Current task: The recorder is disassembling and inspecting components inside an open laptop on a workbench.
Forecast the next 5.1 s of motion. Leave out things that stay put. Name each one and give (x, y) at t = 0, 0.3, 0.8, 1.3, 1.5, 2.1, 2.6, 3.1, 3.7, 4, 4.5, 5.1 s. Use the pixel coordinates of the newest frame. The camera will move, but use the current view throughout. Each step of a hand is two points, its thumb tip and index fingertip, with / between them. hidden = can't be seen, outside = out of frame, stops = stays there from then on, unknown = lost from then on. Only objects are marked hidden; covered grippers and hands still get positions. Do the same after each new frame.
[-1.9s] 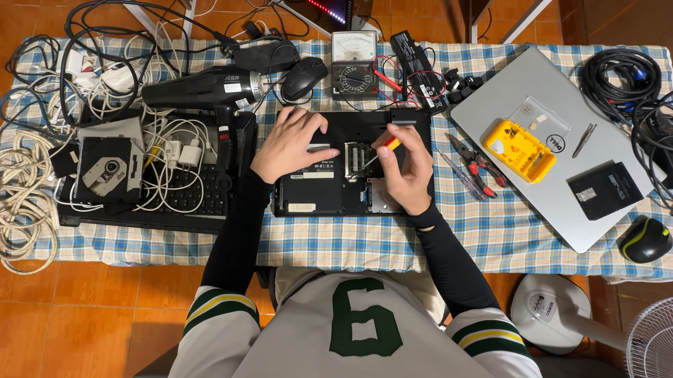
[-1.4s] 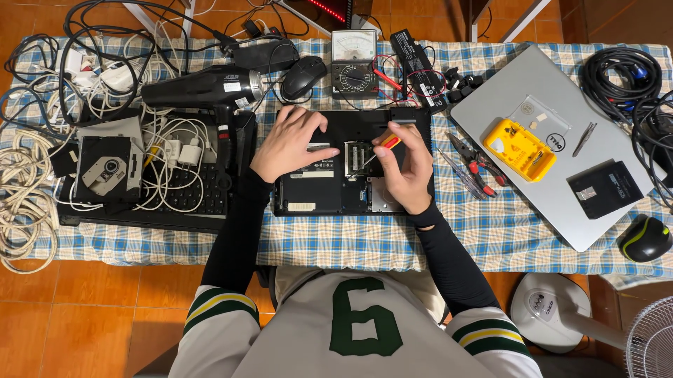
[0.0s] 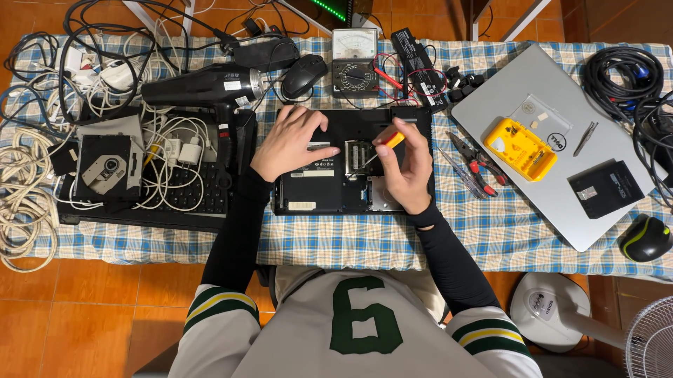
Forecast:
red and yellow screwdriver: (386, 146) (382, 148) (384, 149) (384, 149) (382, 149) (383, 149) (388, 154) (404, 168) (374, 154) (375, 153) (378, 158) (370, 163)
left hand: (336, 153)/(318, 129) (335, 153)/(318, 130) (336, 153)/(319, 129) (336, 153)/(319, 130) (337, 154)/(320, 130) (334, 154)/(318, 130) (337, 158)/(325, 133) (351, 165)/(339, 140) (329, 155)/(315, 132) stops
right hand: (379, 147)/(391, 121) (383, 149)/(389, 123) (379, 148)/(388, 124) (381, 148)/(387, 125) (380, 148)/(386, 126) (377, 149)/(385, 125) (391, 155)/(392, 131) (404, 170)/(406, 142) (371, 155)/(377, 129) (376, 154)/(379, 127) (376, 159)/(379, 139) (367, 163)/(371, 145)

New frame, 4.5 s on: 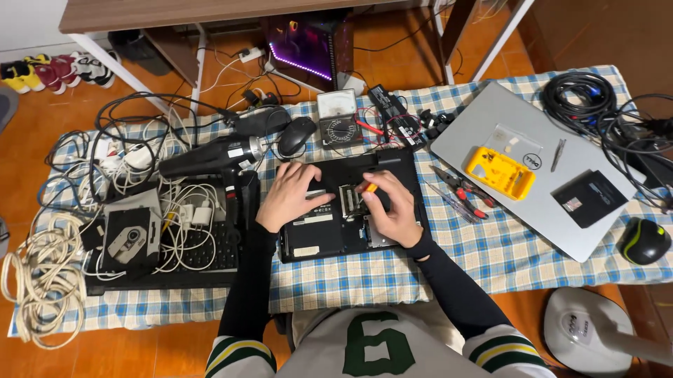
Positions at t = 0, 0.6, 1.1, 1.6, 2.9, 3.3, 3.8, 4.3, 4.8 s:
red and yellow screwdriver: (367, 191) (361, 197) stops
right hand: (365, 193)/(365, 174) (359, 197)/(359, 180) (362, 196)/(361, 174) (355, 196)/(351, 178) (353, 195)/(354, 176) (354, 195)/(354, 176) (354, 196)/(355, 177) stops

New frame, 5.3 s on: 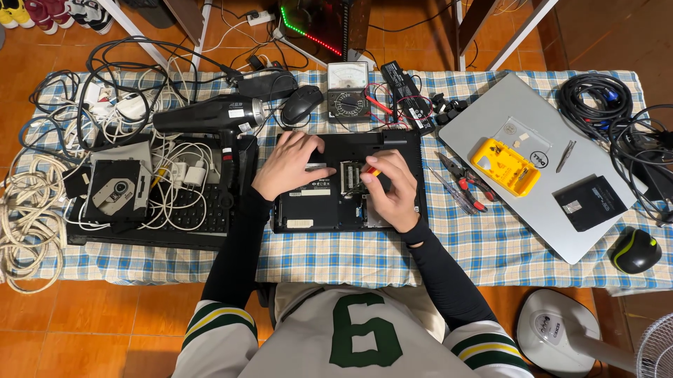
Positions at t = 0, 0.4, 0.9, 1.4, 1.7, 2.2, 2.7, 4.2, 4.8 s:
left hand: (332, 174)/(316, 152) (331, 175)/(317, 151) (332, 175)/(317, 152) (332, 175)/(317, 153) (332, 175)/(317, 153) (331, 175)/(317, 153) (333, 175)/(320, 152) (323, 219)/(286, 192) (318, 226)/(282, 203)
right hand: (363, 173)/(368, 156) (367, 171)/(373, 152) (365, 172)/(371, 155) (365, 173)/(371, 155) (370, 171)/(372, 150) (366, 171)/(370, 152) (365, 171)/(369, 151) (630, 163)/(625, 171) (495, 196)/(498, 187)

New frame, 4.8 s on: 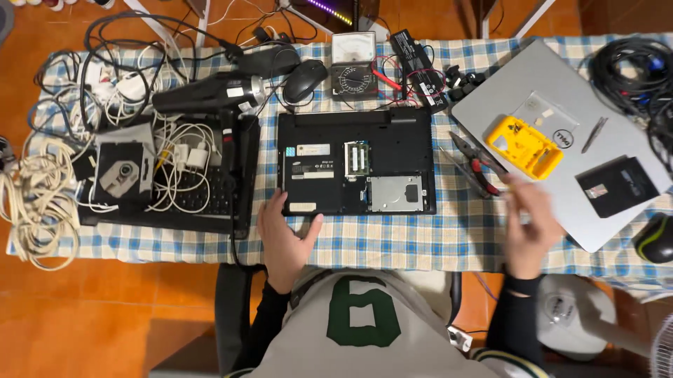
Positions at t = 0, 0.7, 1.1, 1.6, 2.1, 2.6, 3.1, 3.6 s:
left hand: (319, 219)/(282, 196) (306, 214)/(280, 190) (305, 213)/(276, 187) (301, 198)/(280, 181) (306, 201)/(287, 181) stops
right hand: (507, 193)/(510, 184) (450, 218)/(453, 203) (450, 209)/(458, 193) (457, 213)/(458, 201) (448, 216)/(454, 202) stops

